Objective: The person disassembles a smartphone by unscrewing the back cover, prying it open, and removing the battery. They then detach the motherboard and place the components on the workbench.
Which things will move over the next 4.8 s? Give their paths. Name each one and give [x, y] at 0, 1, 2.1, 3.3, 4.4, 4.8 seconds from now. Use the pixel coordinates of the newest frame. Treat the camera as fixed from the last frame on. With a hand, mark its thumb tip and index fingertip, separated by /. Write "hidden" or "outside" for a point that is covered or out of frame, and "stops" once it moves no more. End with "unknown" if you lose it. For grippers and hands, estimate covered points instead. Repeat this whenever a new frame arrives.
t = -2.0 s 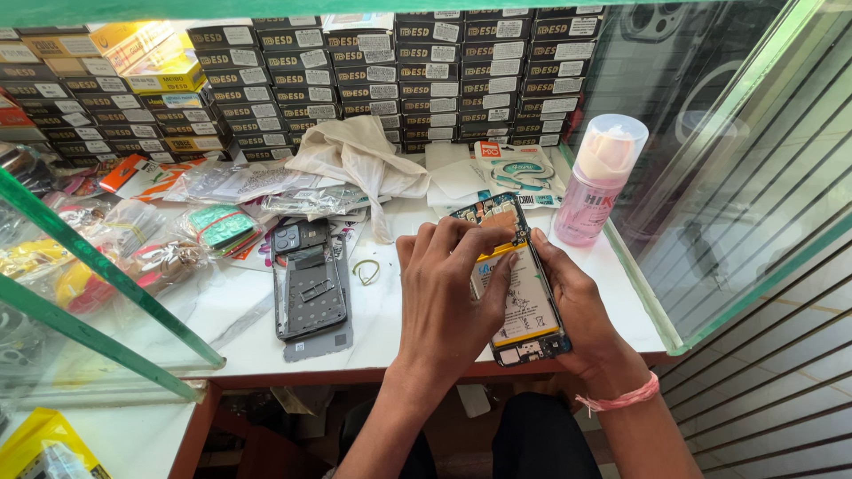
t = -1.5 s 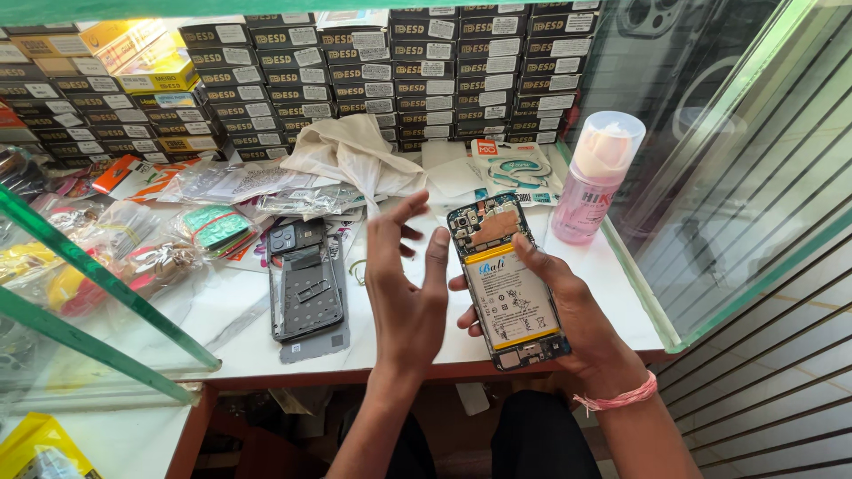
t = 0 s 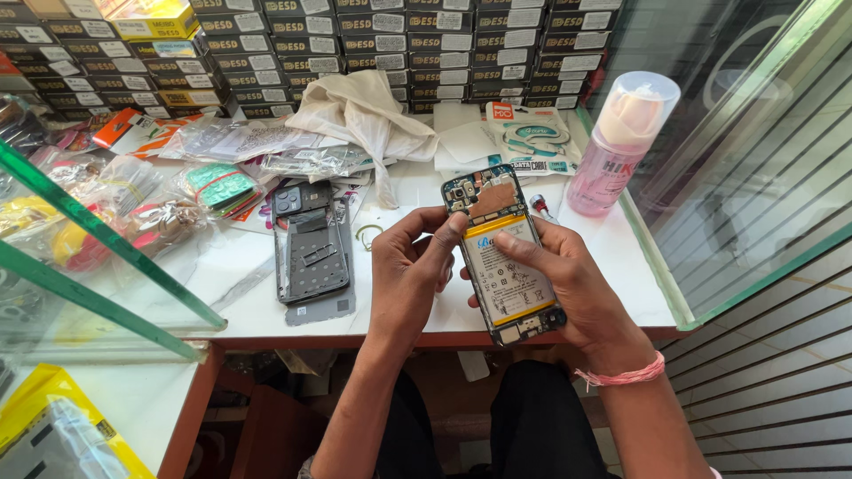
opened smartphone body: [502, 255] [503, 255] [486, 245] [497, 216] [490, 227] [486, 238]
white phone battery with yellow edges: [507, 269] [510, 270] [492, 259] [500, 231] [495, 243] [492, 252]
left hand: [461, 220]/[467, 218] [482, 232]/[481, 240] [456, 219]/[461, 223] [454, 222]/[463, 201] [451, 217]/[461, 228] [452, 221]/[453, 249]
right hand: [504, 236]/[481, 229] [520, 223]/[484, 228] [525, 220]/[491, 225] [537, 218]/[520, 204] [531, 224]/[516, 212] [523, 234]/[508, 224]

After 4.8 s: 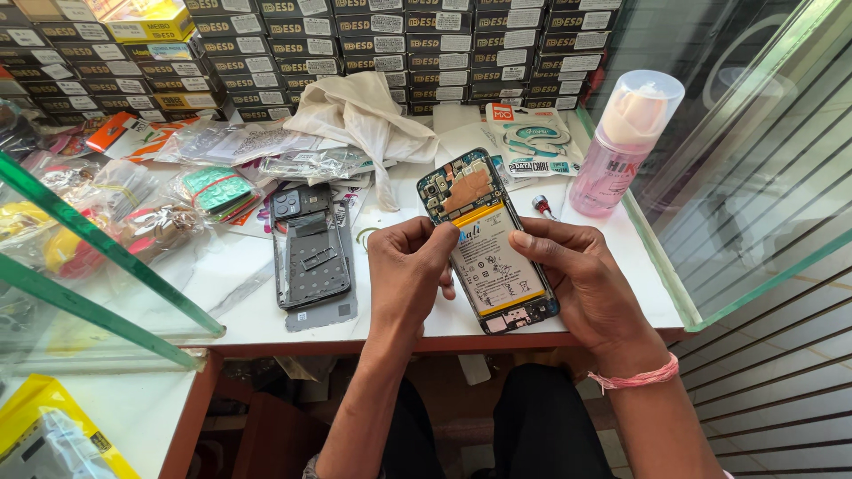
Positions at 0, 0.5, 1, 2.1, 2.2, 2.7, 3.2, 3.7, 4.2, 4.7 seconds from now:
left hand: [453, 225]/[454, 254] [437, 230]/[457, 249] [444, 230]/[459, 248] [446, 230]/[455, 246] [445, 230]/[455, 249] [444, 232]/[457, 246] [448, 229]/[459, 243] [452, 228]/[462, 241] [457, 226]/[470, 227] [457, 223]/[468, 225]
right hand: [525, 238]/[509, 228] [526, 236]/[509, 226] [522, 239]/[506, 228] [522, 233]/[506, 225] [522, 234]/[506, 224] [521, 237]/[503, 226] [521, 236]/[504, 227] [523, 236]/[506, 226] [503, 251]/[492, 228] [504, 247]/[488, 226]

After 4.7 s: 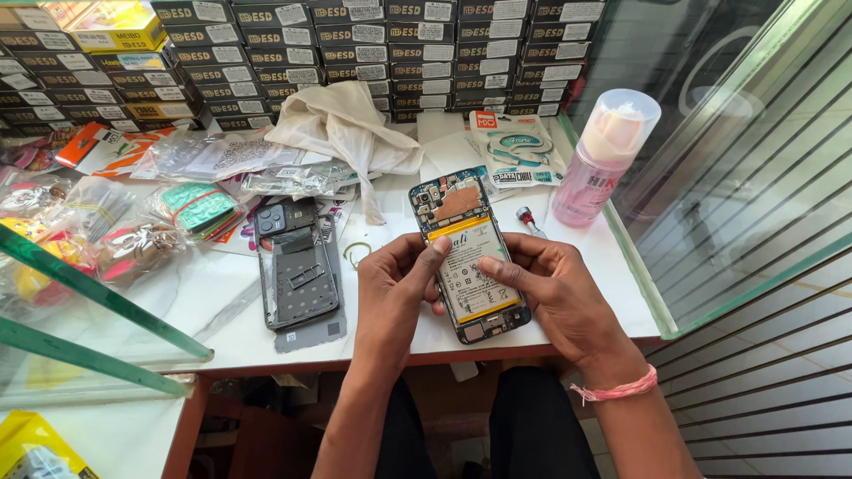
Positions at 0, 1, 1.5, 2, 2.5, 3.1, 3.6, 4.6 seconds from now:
opened smartphone body: [470, 255] [470, 259] [471, 262] [472, 250] [476, 259] [489, 264] [486, 258] [493, 251]
white phone battery with yellow edges: [474, 269] [474, 273] [475, 275] [477, 265] [480, 276] [495, 283] [492, 272] [499, 267]
left hand: [443, 243]/[453, 243] [443, 245]/[454, 242] [438, 251]/[452, 249] [449, 257]/[457, 244] [453, 260]/[460, 247] [466, 273]/[466, 250] [437, 252]/[458, 239] [447, 257]/[453, 232]
right hand: [490, 266]/[474, 243] [491, 267]/[474, 247] [494, 264]/[480, 246] [502, 255]/[484, 239] [510, 258]/[494, 248] [528, 218]/[512, 211] [520, 252]/[492, 246] [553, 233]/[477, 247]

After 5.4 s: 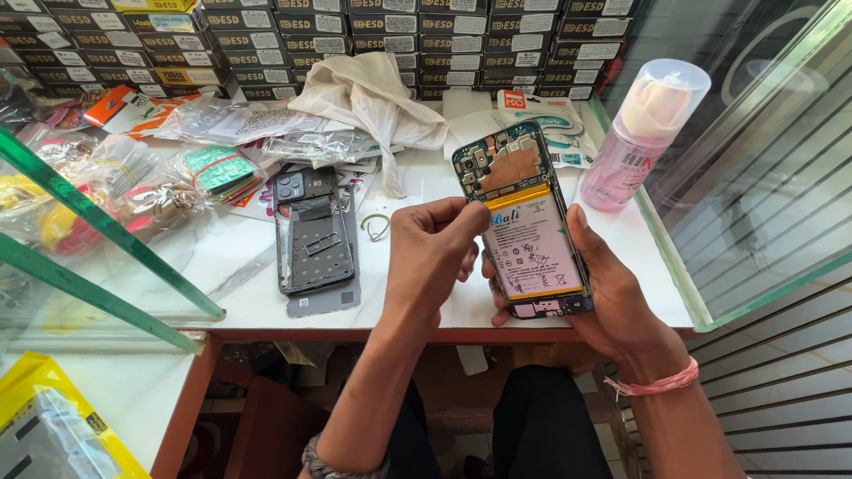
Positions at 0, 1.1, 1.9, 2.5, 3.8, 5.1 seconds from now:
left hand: [484, 210]/[495, 228] [489, 210]/[483, 205] [493, 215]/[486, 228] [493, 221]/[480, 227] [500, 245]/[488, 243] [494, 248]/[480, 238]
right hand: [583, 206]/[501, 224] [589, 218]/[504, 220] [593, 206]/[514, 214] [578, 190]/[499, 189] [575, 195]/[504, 196] [581, 194]/[508, 198]

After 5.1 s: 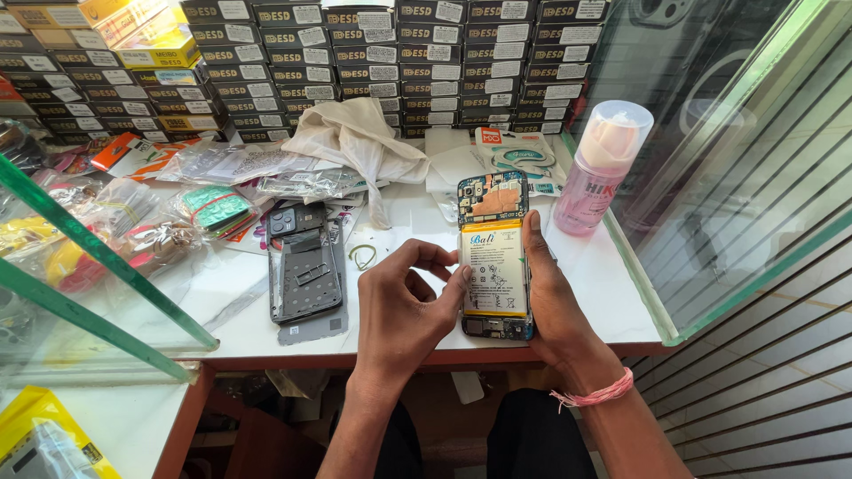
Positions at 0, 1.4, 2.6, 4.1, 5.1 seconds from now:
left hand: [466, 273]/[453, 264] [473, 281]/[454, 277] [467, 284]/[457, 276] [470, 246]/[464, 240] [463, 240]/[451, 261]
right hand: [540, 222]/[480, 227] [538, 219]/[477, 227] [540, 216]/[474, 230] [548, 221]/[492, 221] [548, 206]/[486, 208]

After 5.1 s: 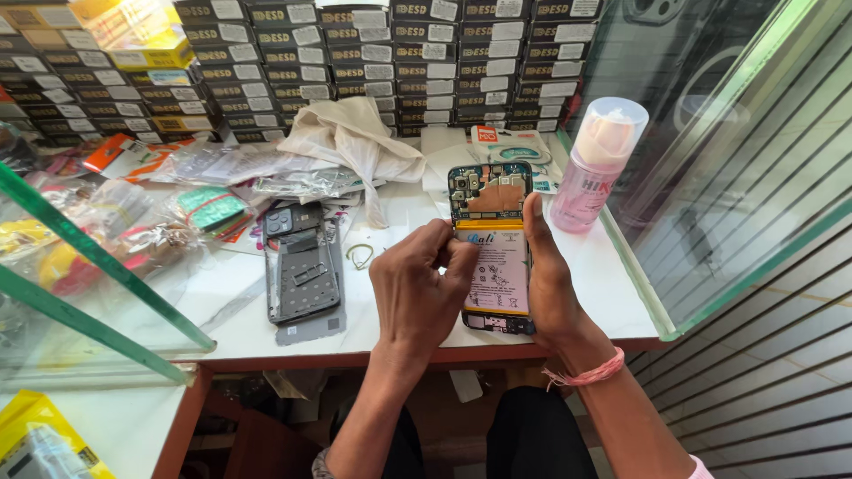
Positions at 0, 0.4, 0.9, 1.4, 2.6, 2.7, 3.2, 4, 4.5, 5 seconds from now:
opened smartphone body: [494, 249] [496, 249] [495, 249] [492, 248] [495, 235] [495, 233] [496, 238] [491, 237] [491, 239] [474, 236]
white phone battery with yellow edges: [494, 267] [496, 268] [495, 269] [492, 268] [492, 255] [492, 253] [492, 257] [487, 258] [483, 262] [470, 259]
left hand: [461, 239]/[449, 261] [456, 242]/[460, 244] [452, 241]/[462, 246] [452, 243]/[460, 239] [459, 230]/[449, 244] [461, 227]/[452, 240] [455, 228]/[449, 229] [472, 243]/[452, 235] [473, 247]/[460, 238] [466, 247]/[452, 223]
right hand: [544, 205]/[484, 207] [546, 200]/[479, 208] [547, 202]/[486, 204] [544, 202]/[482, 202] [552, 179]/[482, 195] [553, 176]/[486, 192] [555, 178]/[490, 185] [555, 179]/[488, 183] [550, 179]/[479, 194] [527, 187]/[460, 196]

